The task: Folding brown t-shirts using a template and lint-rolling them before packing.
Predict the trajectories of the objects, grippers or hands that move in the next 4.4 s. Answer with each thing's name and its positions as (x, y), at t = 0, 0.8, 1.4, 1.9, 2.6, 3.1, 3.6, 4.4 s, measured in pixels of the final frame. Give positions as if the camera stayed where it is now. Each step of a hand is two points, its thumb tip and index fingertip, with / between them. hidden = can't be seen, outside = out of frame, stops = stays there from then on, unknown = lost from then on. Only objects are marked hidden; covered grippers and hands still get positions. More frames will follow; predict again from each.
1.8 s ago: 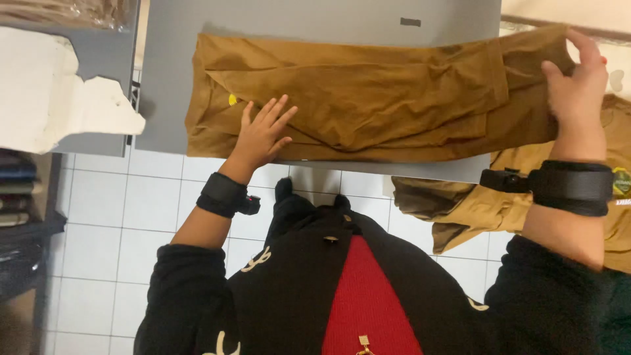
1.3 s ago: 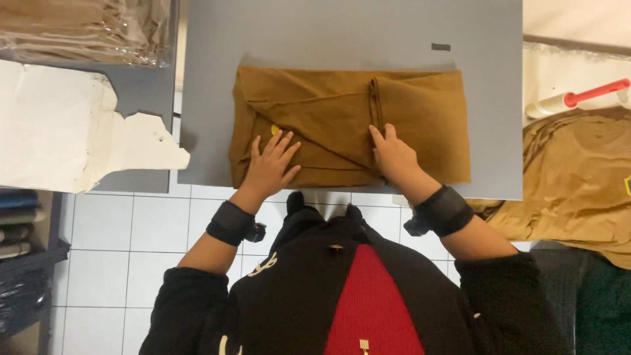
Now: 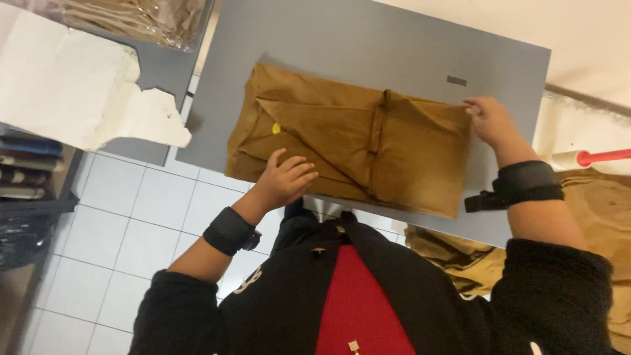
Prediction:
brown t-shirt with green logo: (347, 140) (343, 141) (341, 151) (374, 154) (362, 148) (360, 146) (352, 154) (382, 148)
left hand: (309, 185)/(317, 173) (363, 202)/(365, 199) (337, 193)/(348, 172) (287, 176)/(290, 153) (281, 191)/(291, 170) (280, 189)/(281, 168) (266, 176)/(270, 161) (319, 129)/(324, 114)
right hand: (468, 110)/(466, 100) (452, 105)/(460, 101) (439, 173)/(456, 169) (474, 158)/(479, 151) (306, 173)/(318, 150) (292, 176)/(308, 149) (322, 239)/(302, 210) (464, 118)/(450, 113)

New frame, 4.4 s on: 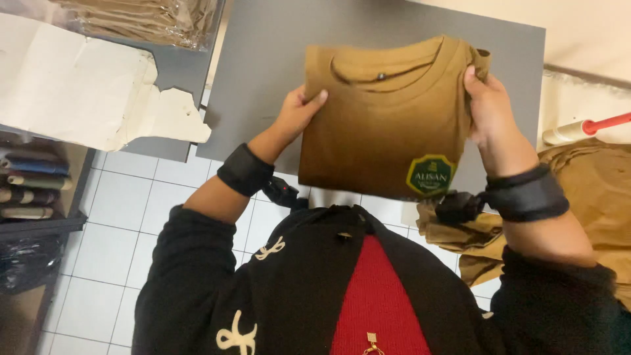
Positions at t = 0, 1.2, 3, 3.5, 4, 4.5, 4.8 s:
brown t-shirt with green logo: (386, 118) (384, 108) (397, 85) (397, 85) (397, 85) (387, 95) (412, 92)
clear plastic bag: hidden hidden outside outside outside (236, 80) (254, 120)
left hand: (328, 96)/(330, 83) (335, 158)/(328, 134) (59, 26)/(57, 21) outside outside (285, 116)/(290, 111) (283, 116)/(282, 94)
right hand: (471, 67)/(455, 66) (421, 163)/(427, 139) unknown

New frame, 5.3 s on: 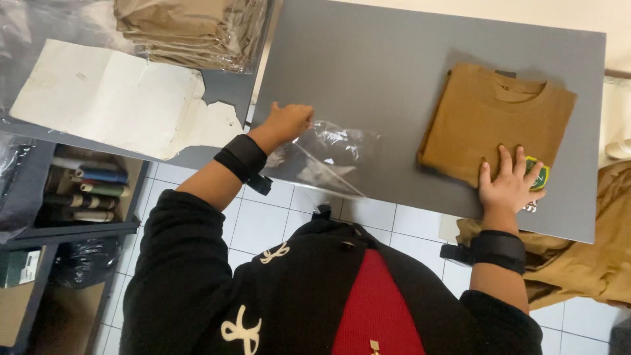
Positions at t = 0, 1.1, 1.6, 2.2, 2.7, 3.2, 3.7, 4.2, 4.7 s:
clear plastic bag: (323, 158) (348, 117) (363, 114) (358, 132) (359, 134) (357, 130) (374, 156) (359, 140) (356, 138)
left hand: (307, 124)/(305, 122) (297, 86)/(291, 84) (324, 170)/(345, 155) (322, 208)/(343, 192) (333, 209)/(339, 194) (342, 188)/(338, 181) (343, 188)/(343, 186) (338, 159)/(336, 157) (341, 162)/(335, 161)
right hand: (484, 163)/(503, 147) (487, 178)/(508, 161) (491, 176)/(510, 160) (505, 187)/(523, 172) (498, 189)/(516, 170) (489, 179)/(509, 162) (493, 192)/(513, 174) (494, 196)/(514, 178) (494, 186)/(514, 168)

